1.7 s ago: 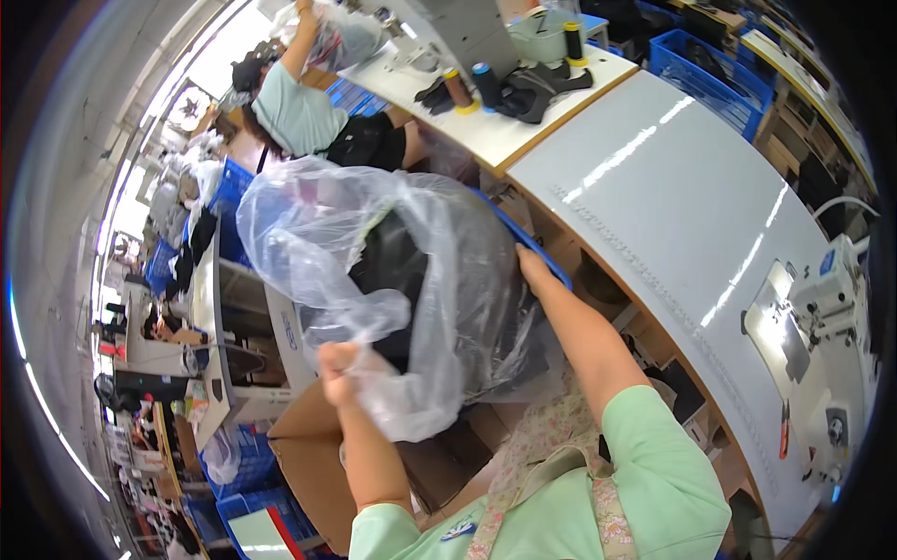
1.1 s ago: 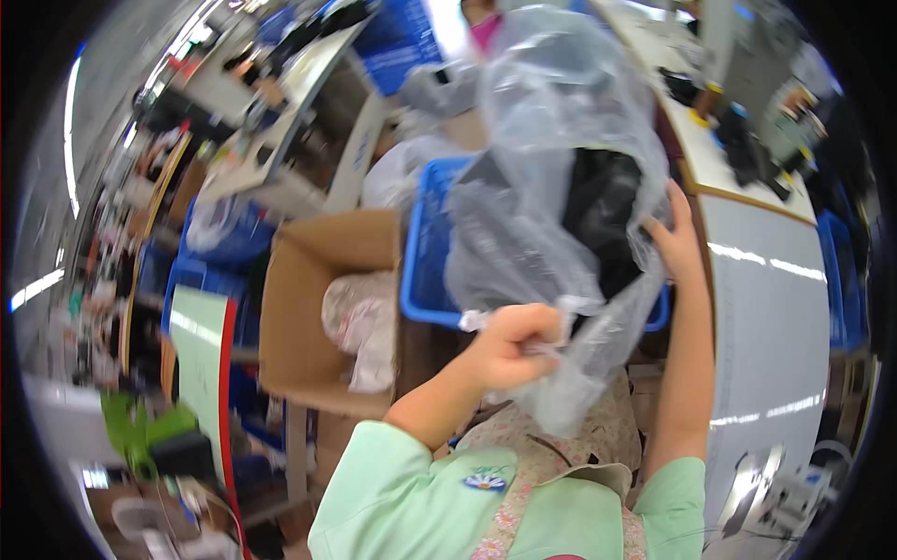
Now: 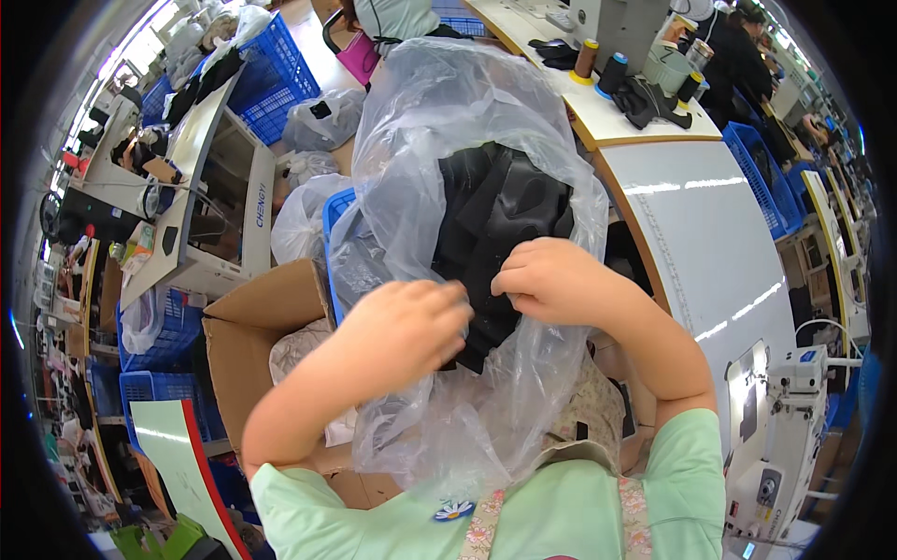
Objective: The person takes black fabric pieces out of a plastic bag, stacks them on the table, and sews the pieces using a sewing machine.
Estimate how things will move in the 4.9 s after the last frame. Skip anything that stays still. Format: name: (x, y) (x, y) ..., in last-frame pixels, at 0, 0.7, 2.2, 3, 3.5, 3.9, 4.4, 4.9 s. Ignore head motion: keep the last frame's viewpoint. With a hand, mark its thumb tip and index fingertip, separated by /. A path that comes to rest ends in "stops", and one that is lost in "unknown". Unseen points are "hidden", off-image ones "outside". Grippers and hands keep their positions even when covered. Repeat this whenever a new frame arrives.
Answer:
clear plastic bag of black fabric pieces: (469, 252) (442, 291) (454, 335) stops
black fabric piece with cutouts: hidden hidden (478, 259) (502, 253) (511, 247) (516, 245) (559, 217) (564, 225)
left hand: (465, 346)/(467, 308) (346, 275)/(344, 219) (420, 306)/(425, 230) (443, 248)/(423, 195) (454, 236)/(441, 187) (489, 218)/(505, 162) (520, 191)/(527, 114) (519, 185)/(547, 105)
right hand: (516, 300)/(511, 292) (544, 250)/(527, 214) (550, 241)/(530, 194) (571, 237)/(559, 190) (580, 247)/(572, 208) (621, 213)/(609, 180) (652, 222)/(649, 194) (648, 231)/(645, 203)

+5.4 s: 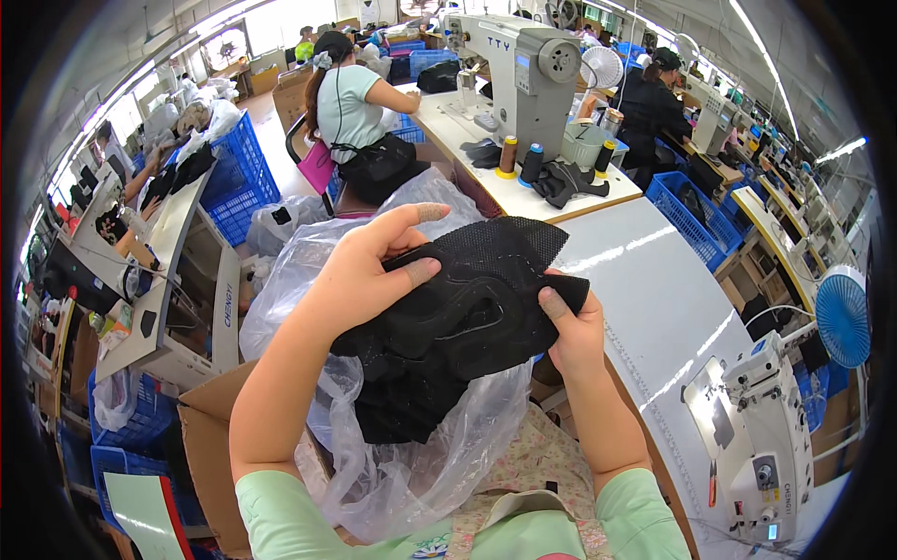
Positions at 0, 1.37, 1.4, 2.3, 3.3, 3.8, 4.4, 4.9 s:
black fabric piece with cutouts: (469, 301) (459, 302) (458, 302) (454, 307) (447, 316) (450, 315) (456, 318) (525, 331)
left hand: (428, 269)/(440, 214) (416, 277)/(427, 235) (416, 276)/(426, 235) (413, 278)/(423, 237) (409, 294)/(415, 257) (410, 295)/(416, 258) (412, 298)/(419, 263) (496, 306)/(510, 276)
right hand: (542, 293)/(540, 273) (529, 296)/(526, 276) (529, 296)/(526, 276) (527, 296)/(525, 277) (520, 303)/(517, 283) (521, 305)/(517, 285) (529, 310)/(525, 288) (588, 314)/(583, 303)

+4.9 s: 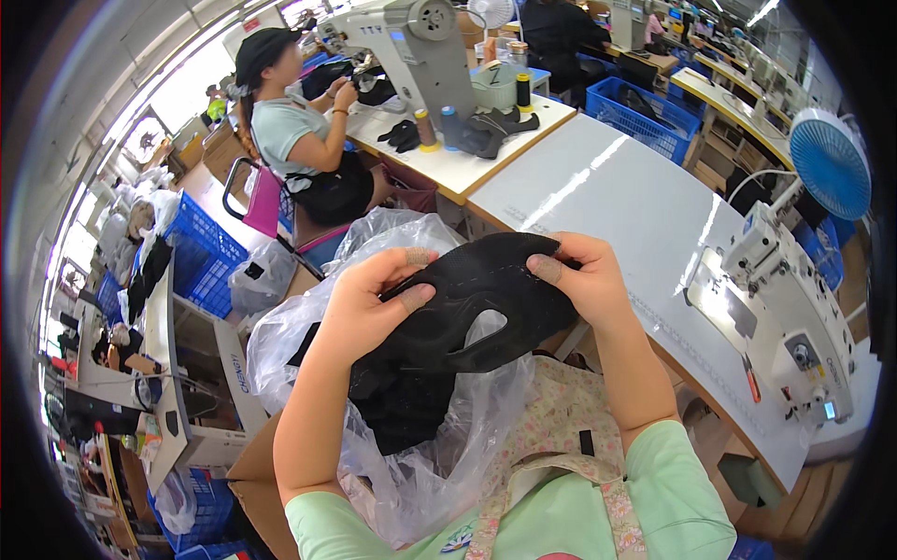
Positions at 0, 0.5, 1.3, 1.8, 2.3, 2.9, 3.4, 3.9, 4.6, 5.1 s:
black fabric piece with cutouts: (469, 305) (546, 291) (540, 362) (523, 356) (520, 354) stops
left hand: (429, 292)/(432, 256) (488, 336)/(496, 285) (458, 347)/(499, 326) (447, 339)/(482, 325) (453, 340)/(483, 330) (451, 334)/(489, 326) (451, 334)/(488, 328) (454, 338)/(487, 329) (450, 338)/(488, 329) (444, 343)/(484, 333)
right hand: (529, 263)/(522, 253) (488, 400)/(482, 350) (579, 345)/(591, 323) (558, 336)/(569, 315) (551, 333)/(562, 314) (549, 328)/(559, 312) (549, 330)/(559, 314) (550, 329)/(558, 310) (549, 332)/(558, 312) (545, 338)/(555, 317)

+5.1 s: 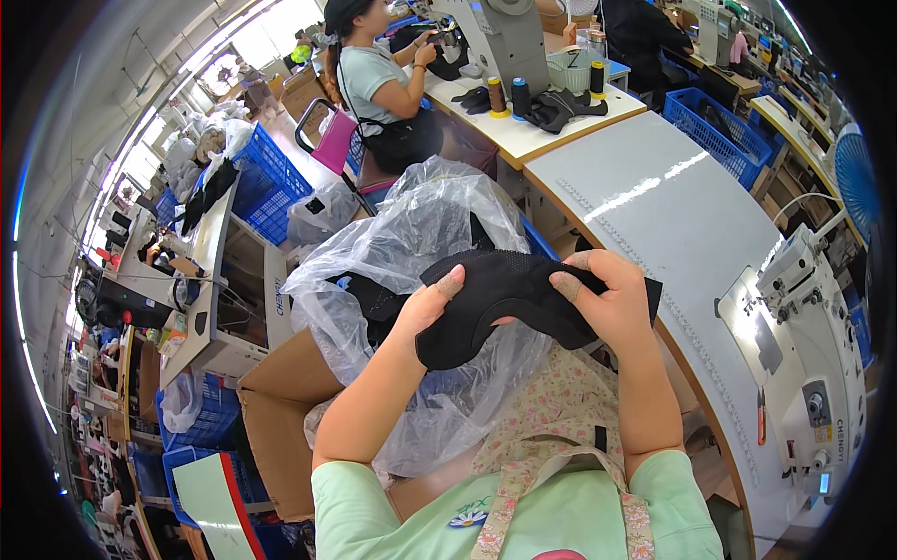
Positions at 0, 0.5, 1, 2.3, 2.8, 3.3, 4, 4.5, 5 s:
black fabric piece with cutouts: (521, 293) (495, 296) (479, 293) (439, 329) (379, 347) (369, 345) (331, 377) (265, 441) (231, 487)
left hand: (458, 263)/(500, 269) (460, 267)/(493, 275) (423, 266)/(445, 264) (379, 334)/(405, 320) (315, 364)/(342, 340) (290, 381)/(315, 350) (253, 425)/(269, 389) (213, 504)/(215, 465) (203, 545)/(197, 506)
right hand: (554, 283)/(568, 267) (548, 274)/(558, 263) (518, 244)/(528, 231) (490, 283)/(486, 247) (561, 184)/(552, 170) (595, 238)/(595, 208) (596, 236)/(595, 208) (596, 231)/(595, 203) (598, 226)/(595, 197)

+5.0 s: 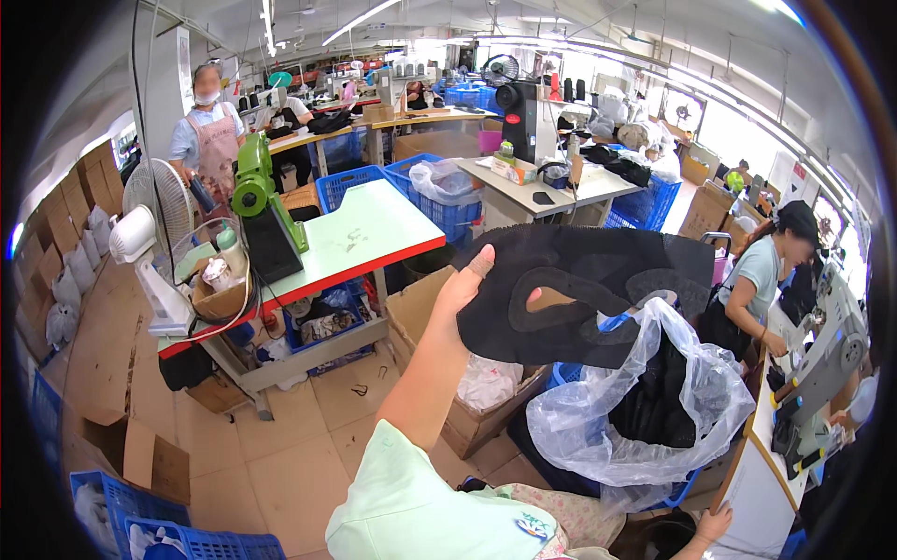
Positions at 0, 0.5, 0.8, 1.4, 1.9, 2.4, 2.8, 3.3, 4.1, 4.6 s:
black fabric piece with cutouts: (582, 290) (550, 271) (545, 272) (547, 276) (550, 297) (498, 308) (477, 308) (466, 307) (491, 313) (501, 316)
left hand: (485, 244)/(519, 241) (447, 234)/(481, 229) (442, 237)/(477, 233) (458, 239)/(486, 236) (475, 261)/(497, 259) (455, 286)/(468, 287) (445, 291)/(456, 290) (440, 288)/(450, 288) (465, 293)/(476, 294) (476, 297)/(488, 298)
right hand: (709, 515)/(731, 501) (717, 506)/(729, 502) (717, 508)/(730, 501) (717, 510)/(730, 504) (714, 514)/(731, 504) (715, 517)/(731, 504) (717, 521)/(733, 510) (714, 531)/(730, 518) (702, 545)/(727, 525) (701, 547)/(726, 526)

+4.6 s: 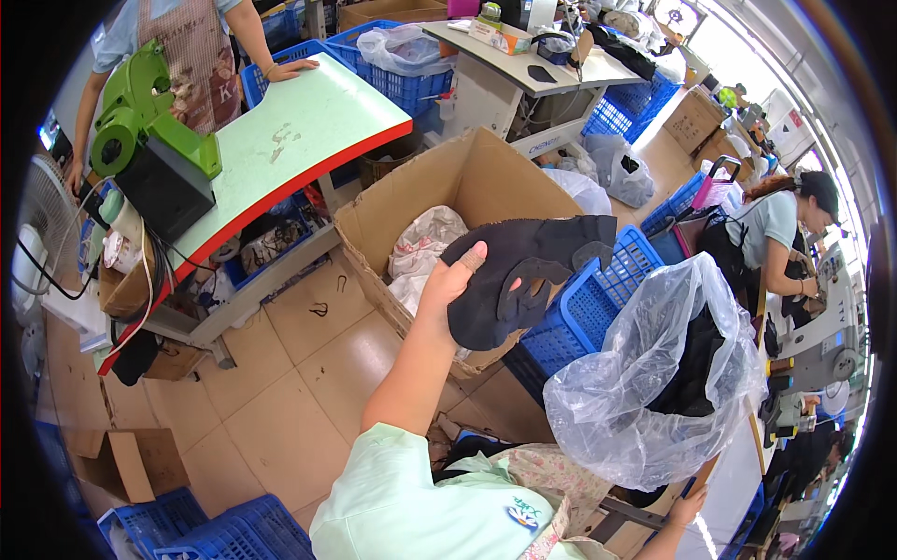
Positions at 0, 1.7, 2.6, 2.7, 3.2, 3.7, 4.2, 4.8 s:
black fabric piece with cutouts: (521, 272) (633, 319) (647, 328) stops
left hand: (482, 241)/(497, 237) (623, 290)/(626, 291) (642, 307)/(644, 309) stops

